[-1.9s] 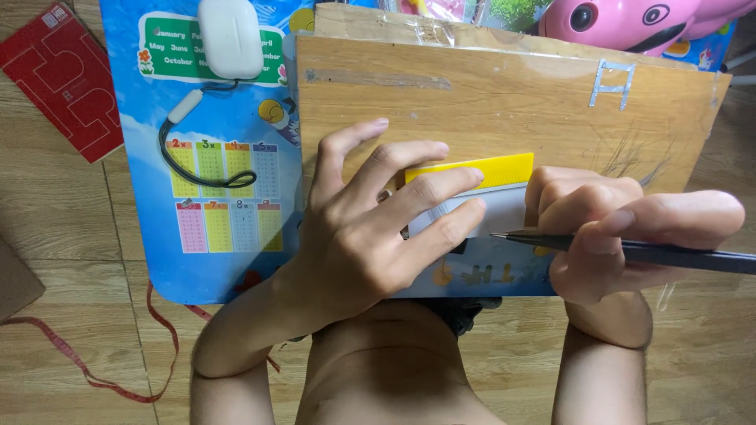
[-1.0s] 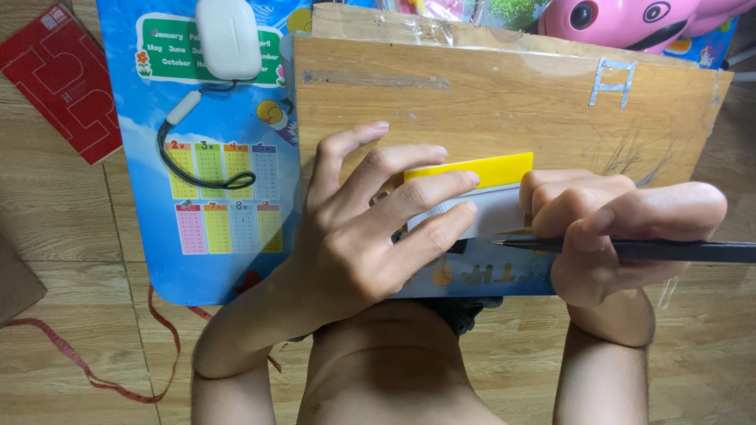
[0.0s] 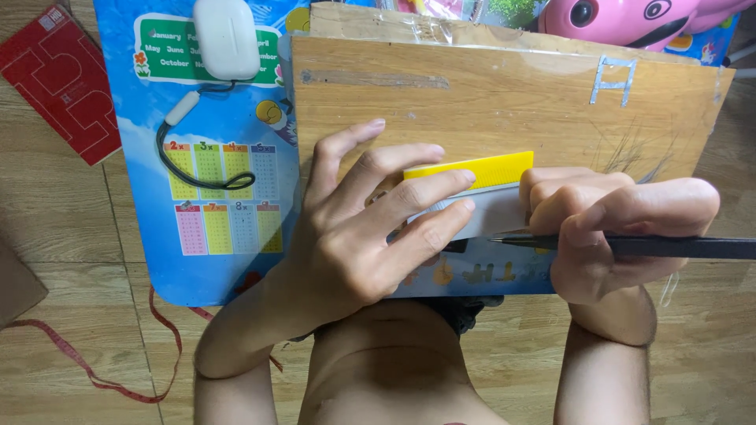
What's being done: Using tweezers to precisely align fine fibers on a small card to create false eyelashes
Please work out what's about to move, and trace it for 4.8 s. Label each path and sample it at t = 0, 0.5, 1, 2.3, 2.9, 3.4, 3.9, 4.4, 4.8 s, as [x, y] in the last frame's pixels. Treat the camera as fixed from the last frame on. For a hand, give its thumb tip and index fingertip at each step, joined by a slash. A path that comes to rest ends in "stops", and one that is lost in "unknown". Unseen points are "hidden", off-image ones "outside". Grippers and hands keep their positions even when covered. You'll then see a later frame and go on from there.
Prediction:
black tweezers: [638, 246] [618, 284] [599, 291] [610, 271] [605, 282] [603, 280] [603, 281] [611, 265] [611, 280]
left hand: [459, 204]/[471, 204] [429, 198]/[449, 172] [424, 211]/[443, 175] [418, 196]/[432, 177] [425, 194]/[439, 179] [430, 197]/[438, 181] [429, 201]/[437, 182] [425, 194]/[429, 178] [470, 234]/[453, 195]
right hand: [638, 241]/[565, 246] [515, 252]/[532, 252] [503, 267]/[528, 242] [509, 245]/[535, 250] [504, 251]/[531, 248] [504, 243]/[531, 252] [517, 251]/[547, 260] [514, 237]/[546, 248] [523, 259]/[552, 265]

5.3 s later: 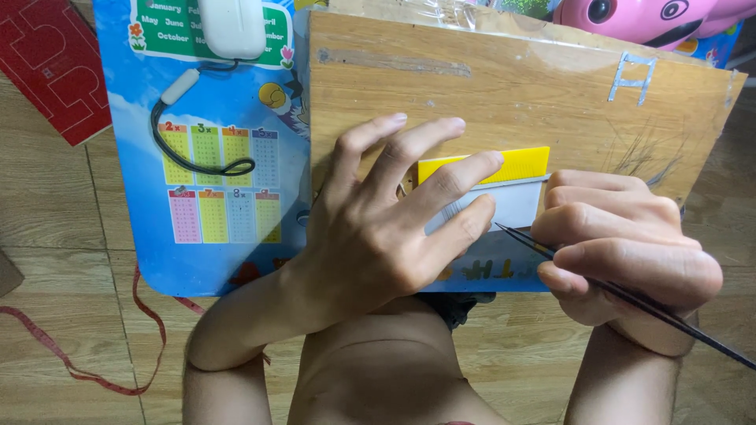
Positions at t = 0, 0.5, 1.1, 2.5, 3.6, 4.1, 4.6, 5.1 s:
black tweezers: [626, 296] [627, 295] [623, 302] [632, 289] [636, 270] [635, 275] [630, 273] [659, 263]
left hand: [495, 194]/[483, 198] [486, 192]/[484, 198] [484, 194]/[488, 186] [499, 204]/[497, 212] [485, 206]/[486, 214] [486, 205]/[487, 210] [485, 205]/[484, 209] [480, 198]/[496, 194]
right hand: [545, 273]/[569, 275] [543, 269]/[567, 271] [537, 272]/[565, 273] [545, 263]/[566, 267] [553, 252]/[579, 257] [551, 253]/[573, 263] [546, 244]/[570, 259] [593, 233]/[646, 252]

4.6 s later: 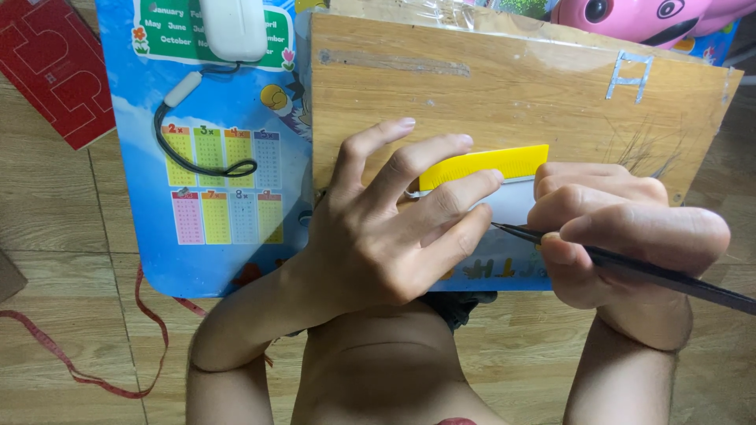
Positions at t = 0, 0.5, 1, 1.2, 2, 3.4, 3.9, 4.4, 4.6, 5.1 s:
black tweezers: [630, 266] [658, 255] outside outside outside [712, 196] [726, 202] outside outside [737, 187]
left hand: [485, 201]/[485, 205] [481, 194]/[496, 190] [457, 213]/[472, 155] [465, 219]/[471, 154] [457, 214]/[465, 158] [449, 210]/[464, 157] [453, 224]/[464, 159] [446, 201]/[465, 157] stops
right hand: [546, 238]/[570, 253] [592, 226]/[646, 245] [753, 90]/outside outside outside [662, 139]/[676, 159] [682, 143]/[687, 165] [729, 128]/outside [709, 117]/[752, 124] [688, 120]/[704, 139]

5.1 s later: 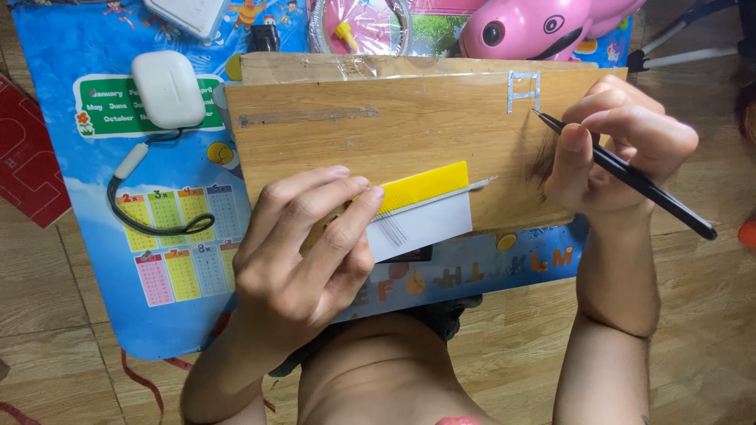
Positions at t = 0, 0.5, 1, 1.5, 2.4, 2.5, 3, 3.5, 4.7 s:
black tweezers: [625, 174] [657, 189] [662, 155] [652, 164] [553, 294] [530, 296] [509, 303] [503, 305] [499, 304]
left hand: [364, 236]/[378, 191] [412, 238]/[389, 186] [426, 249]/[413, 199] [420, 237]/[410, 197] [423, 229]/[410, 181] [426, 232]/[411, 179] [421, 226]/[412, 178] [420, 233]/[409, 179] [411, 226]/[410, 178]
right hand: [571, 124]/[594, 136] [610, 154]/[659, 144] [612, 107]/[662, 103] [597, 117]/[646, 108] [483, 260]/[506, 260] [467, 259]/[501, 260] [446, 271]/[466, 266] [438, 260]/[465, 267] [433, 257]/[463, 266]

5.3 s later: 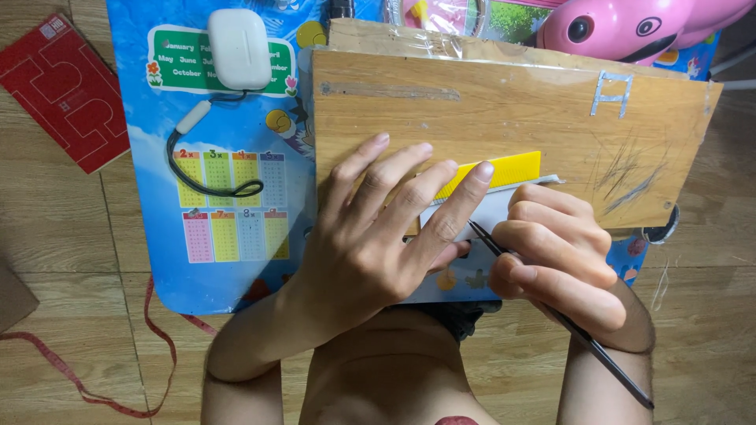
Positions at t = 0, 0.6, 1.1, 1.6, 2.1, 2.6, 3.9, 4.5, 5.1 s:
black tweezers: [561, 314] [560, 313] [560, 312] [557, 309] [558, 308] [597, 300] [569, 304] [589, 298] [583, 298]
left hand: [476, 218]/[487, 173] [472, 234]/[486, 169] [474, 242]/[487, 171] [475, 248]/[459, 183] [473, 242]/[456, 186] [477, 235]/[456, 183] [468, 238]/[462, 177] stops
right hand: [495, 251]/[522, 269] [494, 259]/[527, 268] [496, 249]/[525, 267] [495, 247]/[534, 267] [496, 262]/[525, 265] [528, 252]/[538, 258] [504, 249]/[535, 268] [520, 254]/[559, 267] [517, 253]/[559, 260]

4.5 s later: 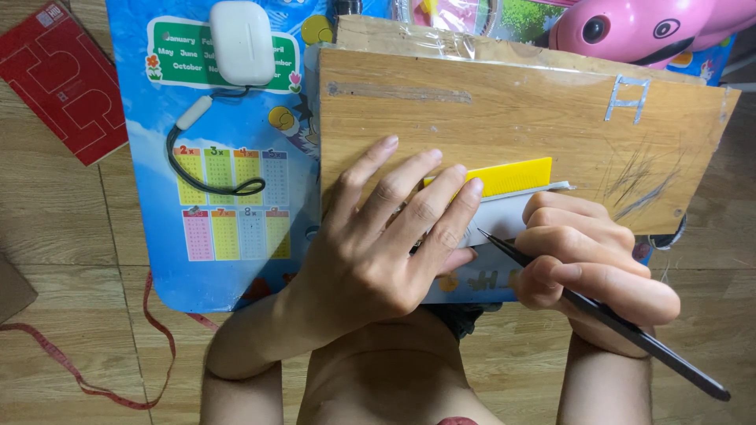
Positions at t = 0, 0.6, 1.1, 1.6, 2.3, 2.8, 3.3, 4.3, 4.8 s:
black tweezers: [602, 313] [597, 313] [604, 313] [622, 311] [693, 293] outside outside outside outside
left hand: [483, 243]/[475, 184] [483, 245]/[475, 185] [481, 246]/[472, 186] [468, 215]/[506, 188] [451, 237]/[498, 187] [474, 239]/[493, 185] stops
right hand: [532, 265]/[571, 278] [529, 264]/[573, 273] [533, 262]/[567, 277] [568, 268]/[558, 271] [652, 259]/[614, 249] [754, 119]/[752, 144] outside outside outside

